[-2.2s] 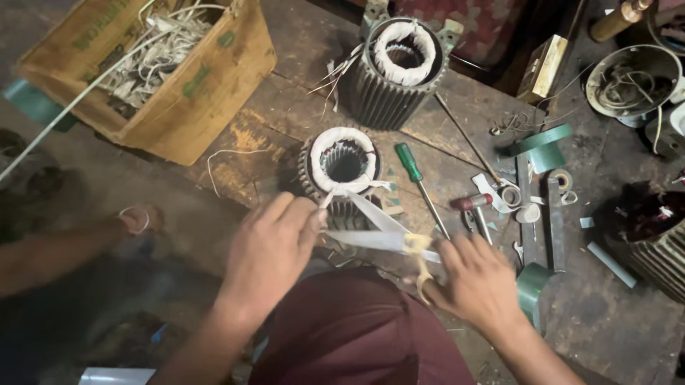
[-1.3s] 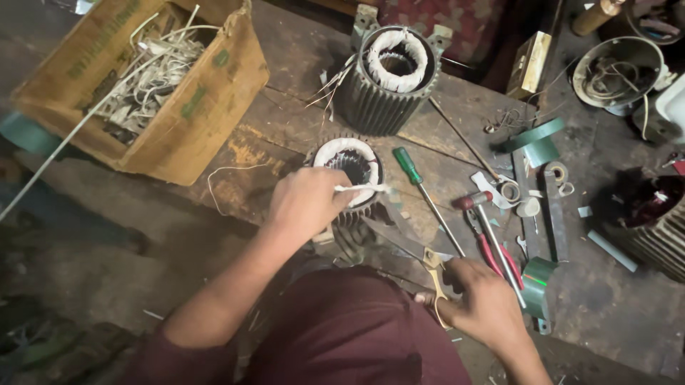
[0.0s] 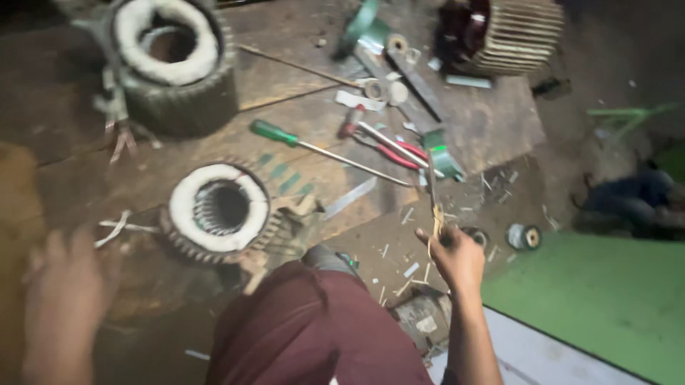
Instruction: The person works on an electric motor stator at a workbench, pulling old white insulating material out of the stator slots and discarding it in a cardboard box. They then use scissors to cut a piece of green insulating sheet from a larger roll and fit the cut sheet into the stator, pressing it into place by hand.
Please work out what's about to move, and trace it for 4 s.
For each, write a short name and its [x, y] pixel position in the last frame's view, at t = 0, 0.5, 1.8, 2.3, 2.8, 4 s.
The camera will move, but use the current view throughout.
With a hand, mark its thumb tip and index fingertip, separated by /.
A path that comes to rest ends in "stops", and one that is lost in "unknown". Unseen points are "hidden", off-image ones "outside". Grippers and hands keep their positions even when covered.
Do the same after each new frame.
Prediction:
yellow-handled scissors: [436, 211] [460, 164] [454, 128] stops
beige finned motor stator: [222, 216] [242, 218] hidden hidden [281, 213] [244, 227]
curved green insulating strip: [439, 153] [440, 147] [433, 124] stops
translucent plastic strip: [350, 198] [350, 198] [350, 198] [364, 179] [378, 160] [395, 157]
left hand: [132, 238]/[93, 229] [298, 237]/[287, 196] unknown
right hand: [419, 234]/[437, 236] [469, 183]/[475, 176] [412, 137]/[410, 127] [394, 200]/[381, 186] [428, 160]/[431, 151] [258, 301]/[251, 246]

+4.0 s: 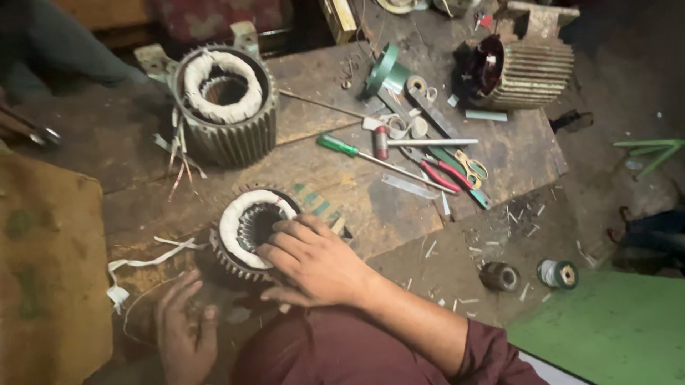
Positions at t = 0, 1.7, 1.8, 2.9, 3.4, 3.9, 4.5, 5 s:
beige finned motor stator: [260, 235] [301, 157] [312, 147] [350, 152] [363, 142] [381, 140] [362, 139] [355, 153]
green striped cloth: [316, 209] [316, 209] [316, 209] [316, 209] [316, 209] [316, 209] [276, 220] [250, 237]
left hand: [216, 293]/[198, 266] [300, 97]/[281, 98] [308, 89]/[287, 90] unknown
right hand: [265, 296]/[262, 247] [338, 192]/[327, 164] [342, 178]/[341, 144] [396, 180]/[410, 147] [398, 159]/[393, 142] [405, 96]/[406, 89] [395, 82]/[386, 108] [410, 116]/[412, 112]

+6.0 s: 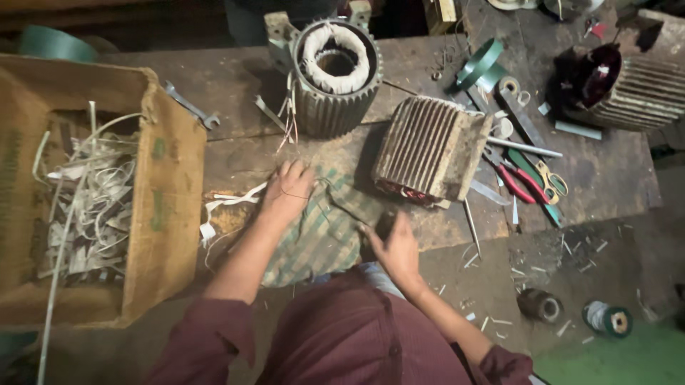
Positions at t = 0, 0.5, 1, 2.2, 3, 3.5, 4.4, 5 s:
beige finned motor stator: [431, 150] [431, 150] [431, 150] [442, 152] [443, 162] [438, 155] [437, 157] [363, 185]
green-handled screwdriver: [469, 217] [469, 217] [469, 217] [500, 179] [481, 158] stops
green striped cloth: [319, 227] [318, 223] [323, 222] [413, 220] [393, 205] [367, 209] [336, 177] [336, 177]
left hand: [330, 171]/[329, 153] [290, 176]/[275, 162] [347, 176]/[332, 152] [491, 90]/[483, 83] [429, 171]/[422, 162] [379, 149]/[377, 131] [416, 195]/[375, 164] [337, 205]/[312, 184]
right hand: [354, 215]/[389, 197] [360, 201]/[371, 175] [353, 240]/[372, 223] [512, 209]/[519, 188] [511, 104]/[486, 103] [496, 119]/[488, 124] [469, 156]/[469, 139] [407, 200]/[416, 167]

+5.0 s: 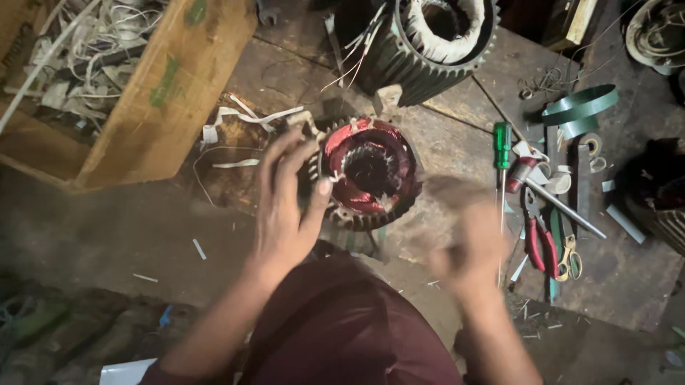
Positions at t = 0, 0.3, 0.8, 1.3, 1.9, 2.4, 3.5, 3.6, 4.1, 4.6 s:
beige finned motor stator: [366, 171] [384, 184] [360, 209] [359, 221] [366, 222] [382, 238] [390, 242] [385, 237] [375, 239] [370, 247]
left hand: [324, 182]/[308, 144] [347, 183]/[339, 142] [339, 162]/[351, 143] [313, 176]/[330, 165] [371, 249]/[346, 231] [402, 240]/[378, 229] [345, 231]/[347, 222] [340, 240]/[339, 227] [325, 266]/[344, 255] [306, 307]/[305, 285]
right hand: [405, 218]/[435, 186] [445, 153]/[406, 141] [422, 207]/[400, 181] [426, 213]/[410, 185] [405, 244]/[414, 211] [422, 254]/[433, 215] [409, 163]/[413, 154] [408, 168]/[417, 156] [422, 182]/[435, 162] [430, 248]/[418, 230]

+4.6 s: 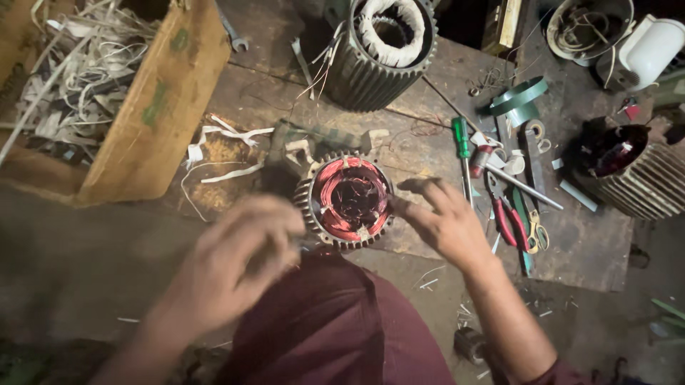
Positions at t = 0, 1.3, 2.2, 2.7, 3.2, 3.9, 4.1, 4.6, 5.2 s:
green-handled screwdriver: [467, 180] [467, 180] [467, 180] [467, 180] [467, 180] [467, 180] [467, 180] [653, 209] outside
left hand: [298, 255]/[295, 240] [383, 207]/[343, 211] [360, 239]/[363, 204] [353, 203]/[336, 202] [282, 148]/[272, 149] [213, 214]/[212, 184] [299, 259]/[304, 237] [344, 260]/[337, 254] [321, 251]/[309, 237]
right hand: [404, 216]/[390, 200] [388, 248]/[390, 216] [389, 239]/[393, 202] [403, 235]/[406, 228] [536, 232]/[556, 260] outside [513, 240]/[520, 235] [496, 211]/[501, 210] [663, 253]/[655, 244]

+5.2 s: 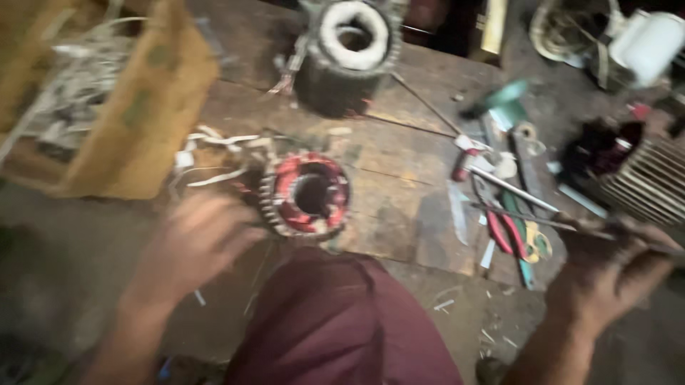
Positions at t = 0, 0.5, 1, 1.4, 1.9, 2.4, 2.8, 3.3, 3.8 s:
beige finned motor stator: [308, 192] [292, 193] [284, 197] [288, 193] [288, 193] [288, 194] [292, 195] [288, 195] [285, 199]
green-handled screwdriver: [599, 233] [493, 288] [451, 301] [447, 263] [444, 269] [433, 222] [417, 351] [377, 149] [477, 228]
left hand: [254, 238]/[241, 224] [321, 232]/[322, 201] [293, 237]/[308, 169] [290, 240]/[311, 157] [290, 239]/[310, 159] [285, 242]/[310, 159] [289, 237]/[309, 163] [286, 231]/[307, 158] [284, 240]/[306, 165]
right hand: [625, 243]/[621, 235] [431, 278]/[440, 268] [372, 268]/[389, 263] [351, 236]/[367, 234] [355, 237]/[369, 237] [327, 209]/[335, 209] [376, 315]/[384, 306] [284, 182]/[298, 175] [356, 208]/[356, 204]

